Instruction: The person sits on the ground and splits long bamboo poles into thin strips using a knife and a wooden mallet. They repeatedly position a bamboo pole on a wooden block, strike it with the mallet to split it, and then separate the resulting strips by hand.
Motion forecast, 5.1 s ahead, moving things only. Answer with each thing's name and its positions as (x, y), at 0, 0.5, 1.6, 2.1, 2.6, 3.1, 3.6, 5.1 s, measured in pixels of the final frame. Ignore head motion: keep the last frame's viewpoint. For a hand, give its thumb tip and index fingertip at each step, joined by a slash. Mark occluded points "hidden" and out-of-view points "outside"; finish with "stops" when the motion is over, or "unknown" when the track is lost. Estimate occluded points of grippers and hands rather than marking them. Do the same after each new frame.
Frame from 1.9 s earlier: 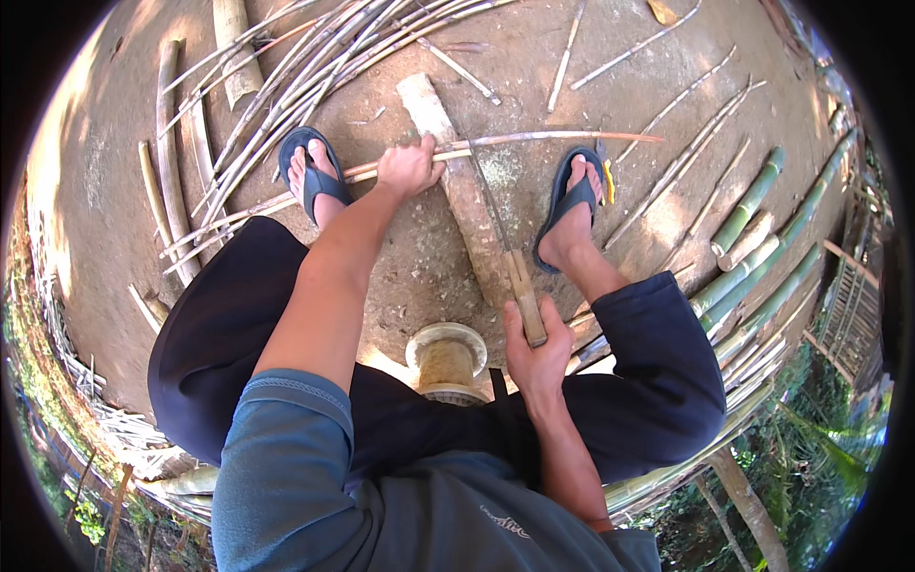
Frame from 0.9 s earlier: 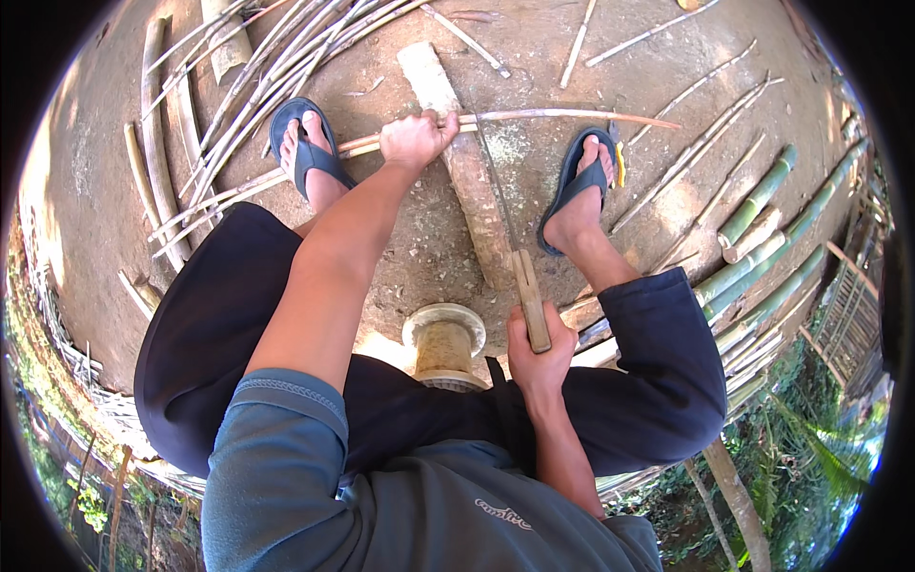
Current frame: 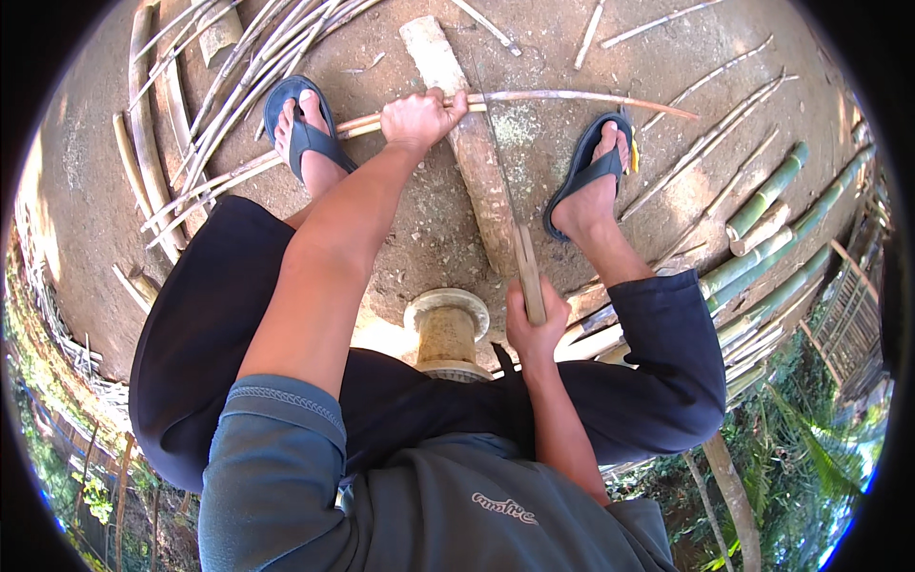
hand saw with wooden handle: (515, 222) (509, 173) (508, 181) (510, 172) (516, 199) (515, 211) (516, 204) (514, 231)
right hand: (517, 285)/(520, 290) (508, 242)/(511, 252) (510, 242)/(511, 248) (511, 232)/(513, 238) (513, 259)/(516, 264) (513, 262)/(516, 272) (514, 262)/(517, 270) (511, 285)/(513, 287)

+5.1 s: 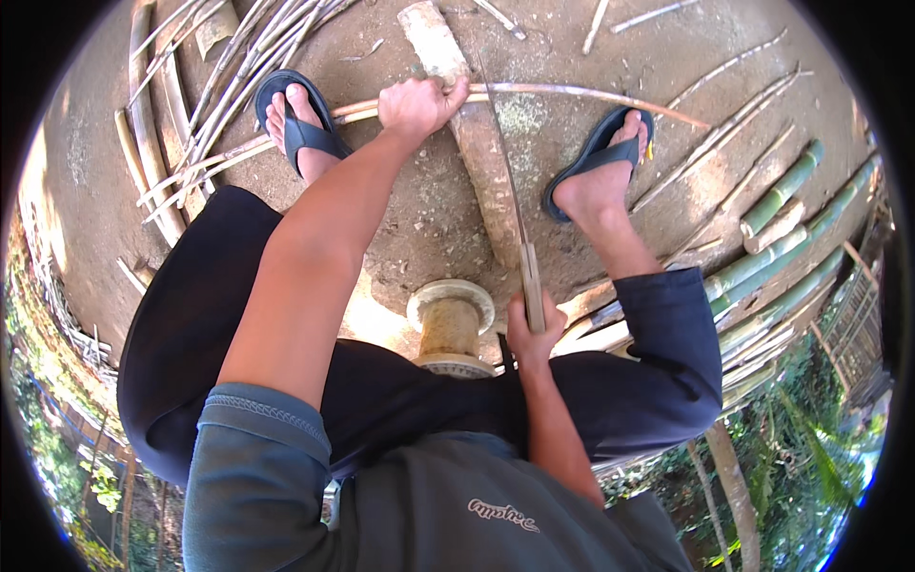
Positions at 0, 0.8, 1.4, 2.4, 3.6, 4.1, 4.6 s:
hand saw with wooden handle: (519, 222) (517, 231) (511, 182) (514, 171) (530, 139) (580, 111) (580, 111)
tan bamboo stick: (315, 129) (312, 128) (316, 123) (316, 120) (307, 97) (190, 33) hidden
thin tan bamboo stick: (357, 107) (356, 108) (361, 100) (361, 100) (327, 80) outside hidden
left hand: (467, 82)/(435, 99) (468, 83)/(436, 97) (474, 83)/(442, 94) (476, 84)/(444, 97) (492, 43)/(461, 64) unknown
right hand: (515, 278)/(518, 280) (512, 286)/(514, 281) (507, 256)/(510, 262) (504, 253)/(508, 256) (495, 232)/(513, 221) (343, 37)/outside unknown

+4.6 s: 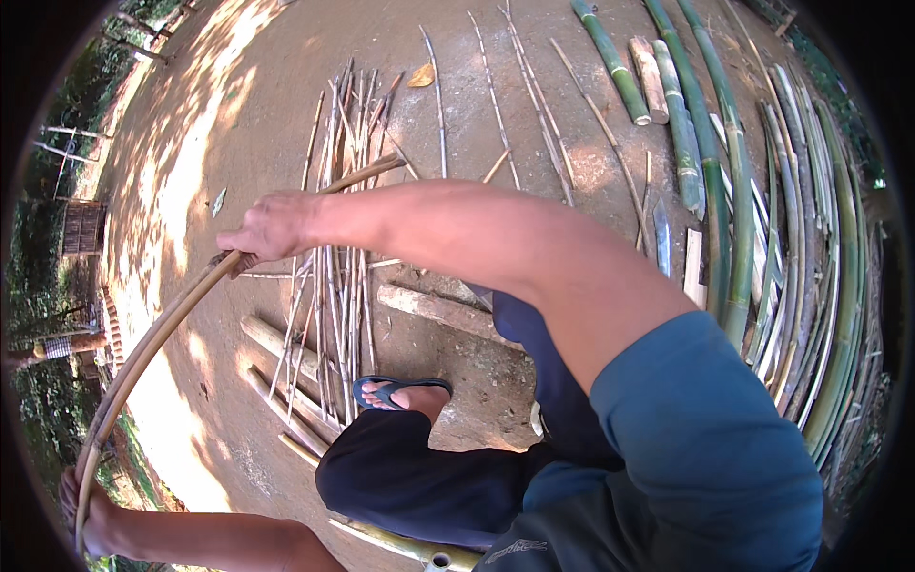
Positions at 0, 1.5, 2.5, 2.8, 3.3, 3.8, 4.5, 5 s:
tan bamboo stick: (150, 350) (335, 350) (333, 366) (341, 365) (338, 368) (340, 368) (339, 370) (331, 368)
thin tan bamboo stick: (150, 336) (623, 140) (615, 141) (621, 152) (604, 145) (590, 134) (589, 120) (566, 100)
thin brown bamboo stick: (603, 126) (603, 126) (603, 126) (619, 176) (606, 171) (585, 150) (566, 110) (566, 110)
right hand: (237, 283)/(251, 250) (638, 204)/(657, 195) (635, 216)/(640, 204) (637, 225)/(642, 213) (611, 222)/(617, 218) (589, 211)/(597, 214) (596, 190)/(600, 188) (600, 263)/(615, 263)

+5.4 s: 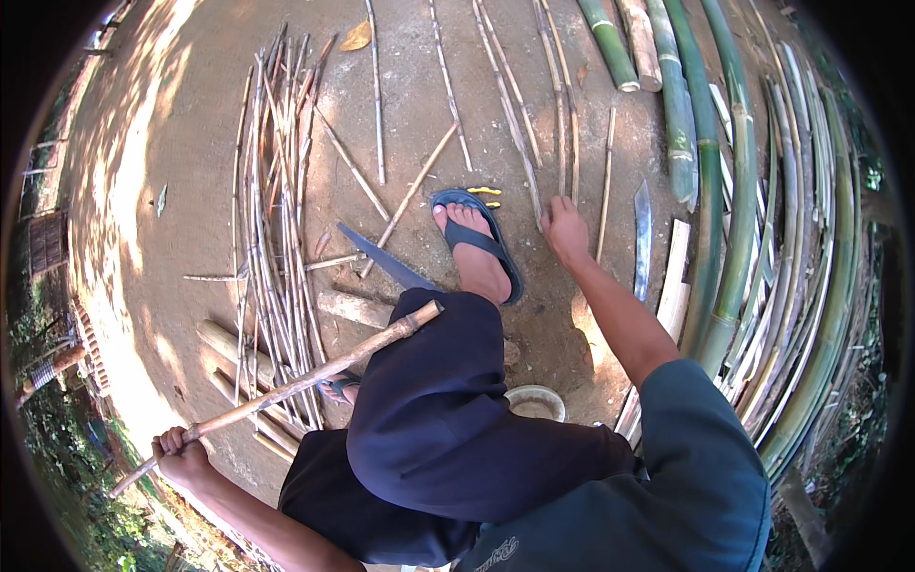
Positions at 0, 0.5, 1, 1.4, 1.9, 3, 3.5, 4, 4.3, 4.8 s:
tan bamboo stick: (279, 393) (272, 392) (217, 380) (183, 402) (187, 443) (183, 364) (159, 298) (143, 315) (174, 327) (199, 152)
long greyish bamboo stick: (509, 107) (500, 57) outside (104, 355) (171, 456) (162, 398) (143, 378) (139, 414) (167, 423) (200, 409)
left hand: (155, 439)/(161, 445) (157, 434)/(161, 437) (143, 416)/(151, 416) (138, 429)/(132, 406) (153, 440)/(152, 431) (186, 383)/(201, 365) (186, 387)/(199, 364) (173, 420)/(152, 386) (199, 407)/(168, 400) (201, 378)/(208, 390)
right hand: (548, 217)/(557, 203) (543, 183)/(550, 187) (532, 147)/(536, 155) (249, 279)/(274, 249) (317, 421)/(266, 380) (252, 413)/(251, 391) (234, 364)/(237, 341) (238, 382)/(240, 366) (254, 379)/(257, 364) (202, 217)/(228, 200)

